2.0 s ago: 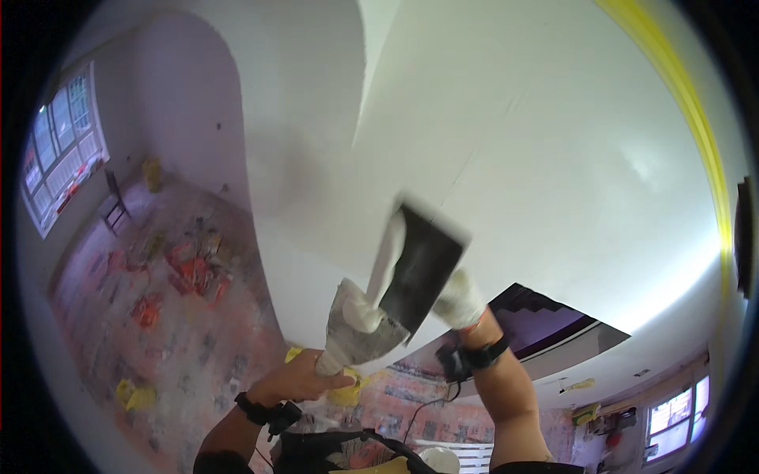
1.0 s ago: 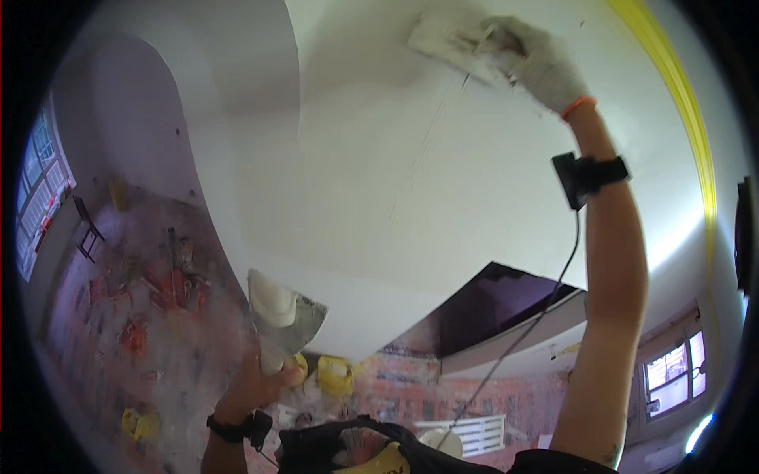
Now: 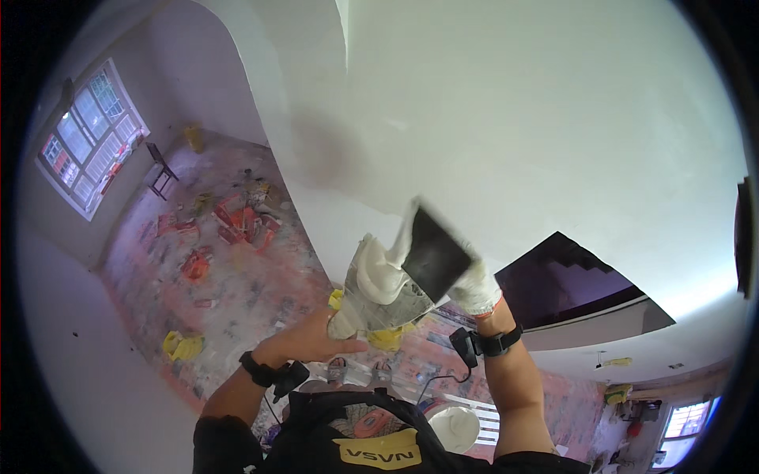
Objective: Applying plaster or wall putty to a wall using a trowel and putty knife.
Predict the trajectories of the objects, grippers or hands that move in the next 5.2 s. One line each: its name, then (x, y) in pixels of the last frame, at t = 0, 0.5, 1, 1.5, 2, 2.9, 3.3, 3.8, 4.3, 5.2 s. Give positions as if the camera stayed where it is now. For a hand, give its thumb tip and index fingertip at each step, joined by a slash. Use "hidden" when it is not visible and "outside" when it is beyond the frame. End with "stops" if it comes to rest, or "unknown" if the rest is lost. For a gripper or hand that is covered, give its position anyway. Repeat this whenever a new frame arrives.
rectangular steel plastering trowel: (429, 255) (410, 286) (512, 255) (443, 307) (349, 271) (392, 190) (404, 80) (394, 222) (379, 195) (384, 233)
wide putty knife: (377, 296) (403, 282) (357, 295) (375, 300) (343, 310) (287, 319) (292, 320) (300, 322) (281, 338) (290, 341)
left hand: (367, 344)/(359, 332) (352, 286)/(360, 264) (357, 338)/(347, 324) (368, 353)/(360, 331) (336, 340)/(327, 322) (287, 352)/(280, 344) unknown
right hand: (433, 271)/(428, 238) (409, 279)/(388, 274) (470, 262)/(475, 252) (440, 288)/(444, 285) (374, 265)/(370, 299) (376, 218)/(382, 216) (400, 128)/(410, 127) (380, 247)/(382, 242) (367, 225)/(370, 221) (375, 252)/(376, 247)

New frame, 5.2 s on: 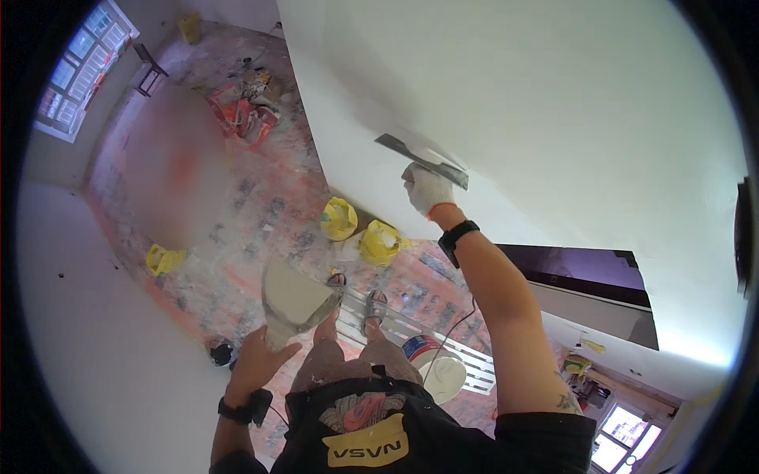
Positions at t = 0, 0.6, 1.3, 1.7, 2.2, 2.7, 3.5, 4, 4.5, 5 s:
rectangular steel plastering trowel: (423, 161) (471, 71) (463, 170) (569, 77) (699, 201) (522, 264) (520, 247) (567, 208) (463, 113) hidden
wide putty knife: (293, 302) (300, 276) (295, 297) (330, 268) (408, 288) (481, 287) (384, 257) (332, 287) (212, 245) (238, 250)
left hand: (300, 347)/(289, 333) (307, 327)/(295, 310) (300, 346)/(290, 336) (327, 324)/(315, 305) (388, 349)/(378, 316) (458, 369)/(437, 328) (350, 309)/(339, 274) (353, 379)/(324, 340) (259, 367)/(242, 330) (264, 342)/(253, 307)
right hand: (408, 183)/(409, 177) (433, 110)/(435, 104) (443, 194)/(445, 189) (545, 139)/(543, 127) (684, 265)/(695, 232) (543, 271)/(536, 243) (524, 237)/(497, 228) (584, 203)/(559, 171) (501, 101)/(502, 95) unknown

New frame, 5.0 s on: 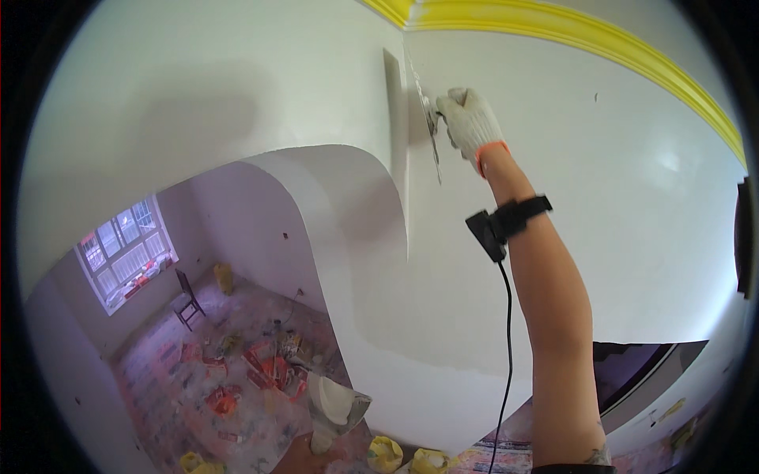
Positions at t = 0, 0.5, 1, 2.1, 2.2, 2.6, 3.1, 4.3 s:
rectangular steel plastering trowel: (428, 121) (411, 83) (400, 161) (467, 414) (477, 420) (583, 380) (601, 291) (613, 243)
wide putty knife: (334, 409) (318, 415) (333, 404) (467, 400) (468, 403) (459, 387) (477, 382) (471, 389)
left hand: (347, 448)/(337, 442) (329, 451)/(325, 440) (340, 446)/(329, 439) (422, 411)/(433, 388) (427, 409)/(440, 390) (452, 428)/(442, 418) (476, 429)/(458, 427) (467, 432)/(453, 429)
right hand: (439, 99)/(446, 112) (424, 69)/(432, 65) (423, 144)/(435, 149) (498, 412)/(480, 408) (523, 426)/(507, 423) (589, 368)/(574, 359) (617, 287)/(622, 285) (619, 241)/(619, 238)

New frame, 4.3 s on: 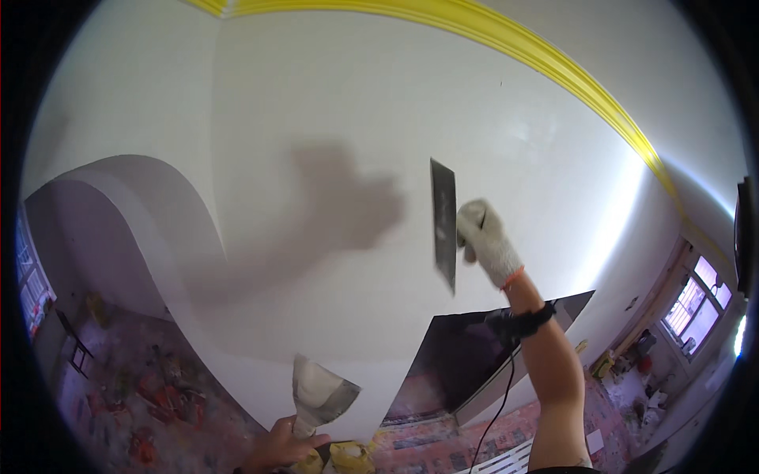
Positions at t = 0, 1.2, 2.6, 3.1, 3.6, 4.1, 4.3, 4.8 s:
rectangular steel plastering trowel: (445, 225) (282, 75) (415, 403) (480, 449) (438, 473) (439, 332) (427, 337) (452, 437)
wide putty knife: (319, 395) (231, 429) (380, 391) (359, 410) (404, 449) (306, 456) (302, 456) (400, 454)
left hand: (330, 439)/(317, 437) (259, 461)/(248, 453) (348, 411)/(346, 398) (328, 435)/(331, 423) outside/(388, 465) outside outside outside/(383, 469)
right hand: (452, 223)/(453, 219) (259, 71)/(266, 71) (422, 399)/(402, 401) (465, 460)/(450, 449) (440, 453)/(447, 452) (442, 333)/(447, 338) (431, 337)/(435, 343) (472, 428)/(456, 437)

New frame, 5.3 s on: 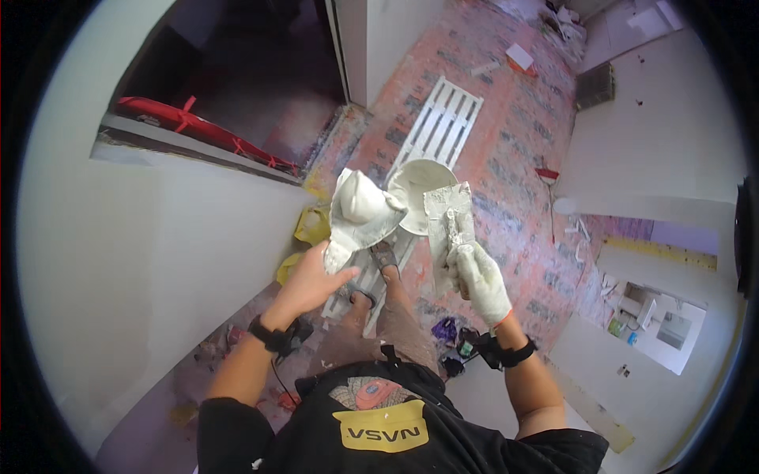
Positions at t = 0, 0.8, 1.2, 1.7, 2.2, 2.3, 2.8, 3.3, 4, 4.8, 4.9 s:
rectangular steel plastering trowel: (451, 235) (452, 182) (447, 229) (448, 197) (446, 220) (445, 211) (400, 191) (449, 212) stops
wide putty knife: (359, 217) (403, 247) (410, 247) (374, 198) (344, 238) (344, 247) (345, 258) stops
left hand: (355, 274)/(342, 250) (387, 275)/(379, 265) (390, 272)/(380, 262) (368, 239)/(360, 230) (345, 269)/(337, 268) (348, 275)/(340, 274) (351, 283)/(343, 278) (351, 287)/(344, 285) stops
right hand: (452, 259)/(446, 267) (475, 178)/(468, 194) (470, 207)/(469, 225) (457, 217)/(455, 206) (437, 219)/(434, 224) (438, 213)/(436, 217) (397, 197)/(401, 192) (442, 213)/(445, 214) (473, 223)/(476, 220) (480, 223)/(480, 223) (489, 226)/(490, 226)

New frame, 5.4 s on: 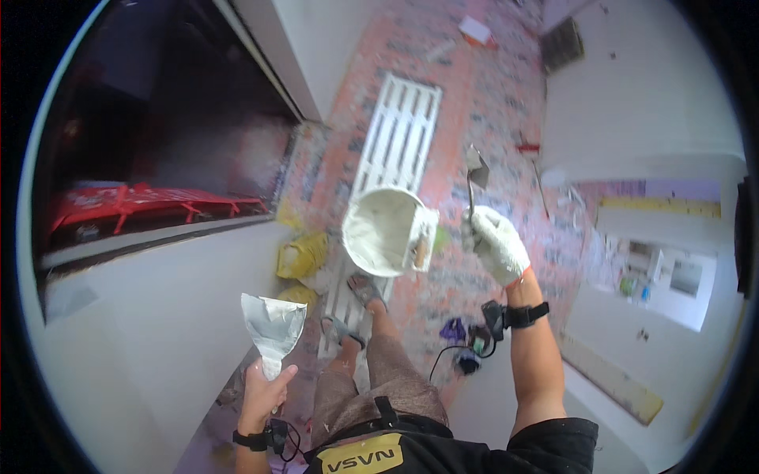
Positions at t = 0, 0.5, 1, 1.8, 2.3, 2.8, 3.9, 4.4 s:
wide putty knife: (273, 329) (190, 433) outside outside outside outside outside outside
small metal corner trowel: (476, 174) (42, 274) hidden hidden hidden hidden hidden hidden
left hand: (294, 369)/(283, 363) (231, 460)/(226, 446) outside outside outside outside outside outside
right hand: (475, 216)/(463, 216) (100, 406)/(84, 339) unknown

